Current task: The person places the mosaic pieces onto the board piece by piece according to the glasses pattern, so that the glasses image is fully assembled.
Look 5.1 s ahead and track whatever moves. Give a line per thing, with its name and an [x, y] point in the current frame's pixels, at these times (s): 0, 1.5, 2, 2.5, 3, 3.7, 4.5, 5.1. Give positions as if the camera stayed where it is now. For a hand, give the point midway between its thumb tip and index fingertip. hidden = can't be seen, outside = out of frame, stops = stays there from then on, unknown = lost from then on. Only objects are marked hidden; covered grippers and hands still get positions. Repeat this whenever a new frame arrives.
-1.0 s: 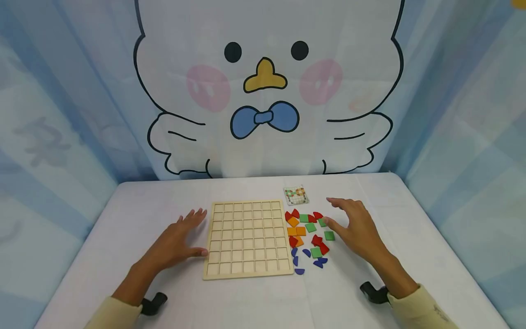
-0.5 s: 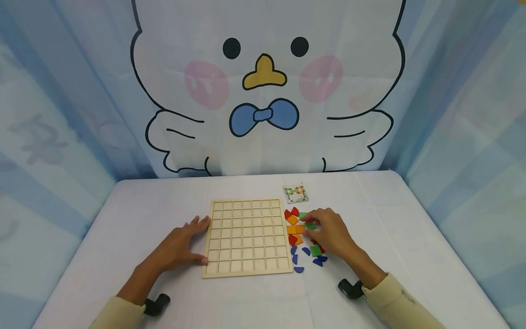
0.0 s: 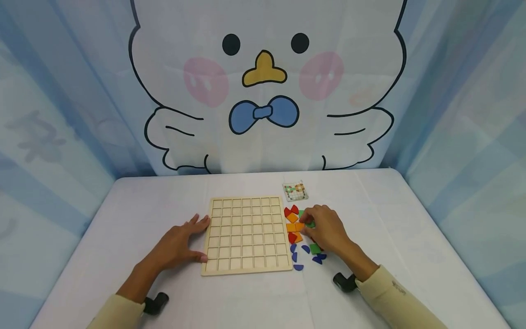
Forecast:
orange square tile: [300, 227] [277, 218] stops
red quarter-circle tile: [294, 209] hidden hidden [294, 209] [292, 206] [275, 208] stops
right hand: [301, 226] [278, 215] [291, 205] [295, 207] [290, 203] [275, 205] [276, 205] [289, 207]

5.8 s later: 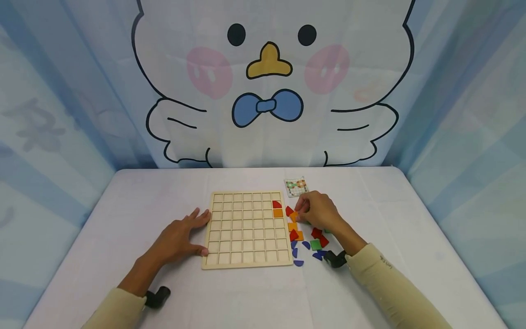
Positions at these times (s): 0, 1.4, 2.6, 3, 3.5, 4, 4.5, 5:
orange square tile: [294, 216] [267, 204] stops
red quarter-circle tile: [289, 211] hidden [289, 210] [289, 211] [283, 206] [267, 203] [257, 205] [257, 205]
right hand: [297, 215] [270, 201] [290, 209] [291, 209] [286, 202] [270, 201] [261, 202] [261, 203]

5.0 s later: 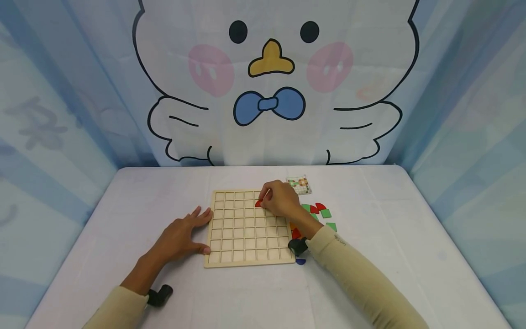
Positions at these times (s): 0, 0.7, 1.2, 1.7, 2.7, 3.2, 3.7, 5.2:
orange square tile: [295, 225] [295, 225] [295, 225] [294, 226] [277, 214] [262, 213] stops
right hand: [263, 201] [286, 205] [295, 221] [296, 225] [280, 213] [265, 210] [262, 209] [291, 216]

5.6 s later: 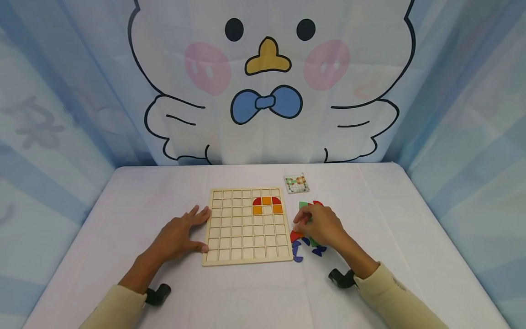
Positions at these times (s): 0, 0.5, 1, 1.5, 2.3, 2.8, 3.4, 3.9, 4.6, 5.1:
red quarter-circle tile: [294, 236] [293, 233] [288, 226] [272, 223] [258, 218] stops
orange square tile: [300, 235] [300, 235] [300, 235] [300, 235] [300, 235] [300, 235] [300, 235] [300, 235] [298, 232] [293, 226]
right hand: [296, 225] [296, 235] [290, 226] [273, 222] [260, 215] [261, 215] [275, 213] [295, 220] [299, 231] [296, 224]

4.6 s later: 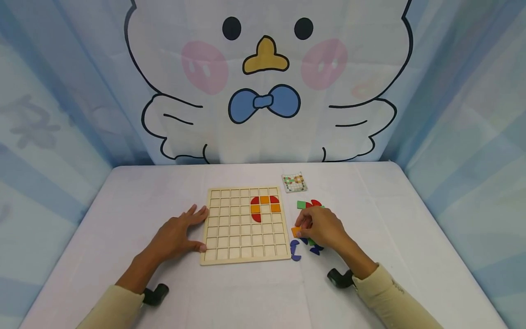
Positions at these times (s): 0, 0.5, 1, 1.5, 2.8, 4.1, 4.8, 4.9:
orange square tile: [296, 231] [291, 225] [278, 220] [267, 217] stops
red quarter-circle tile: [309, 205] [309, 205] [309, 205] [309, 205] hidden [310, 205] [302, 208] [298, 211]
right hand: [297, 230] [294, 224] [281, 217] [271, 214] [287, 207] [309, 205] [301, 206] [298, 208]

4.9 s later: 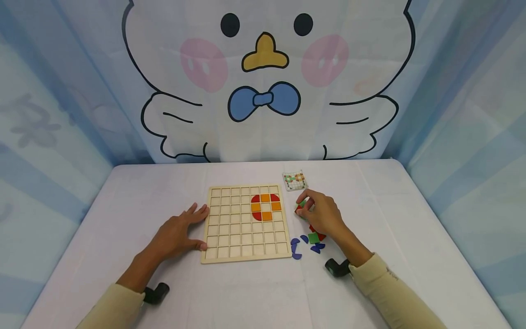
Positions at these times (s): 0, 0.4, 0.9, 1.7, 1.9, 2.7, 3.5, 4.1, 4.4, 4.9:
red quarter-circle tile: [298, 209] [286, 217] [280, 216] stops
blue semicircle tile: [295, 240] [295, 240] [295, 240] [295, 240] [295, 240] [295, 240] [294, 241] [293, 241] [291, 229] [281, 221]
right hand: [298, 206] [285, 214] [281, 213] [278, 213] [278, 212] [294, 228] [295, 239] [294, 240] [291, 230] [280, 221]

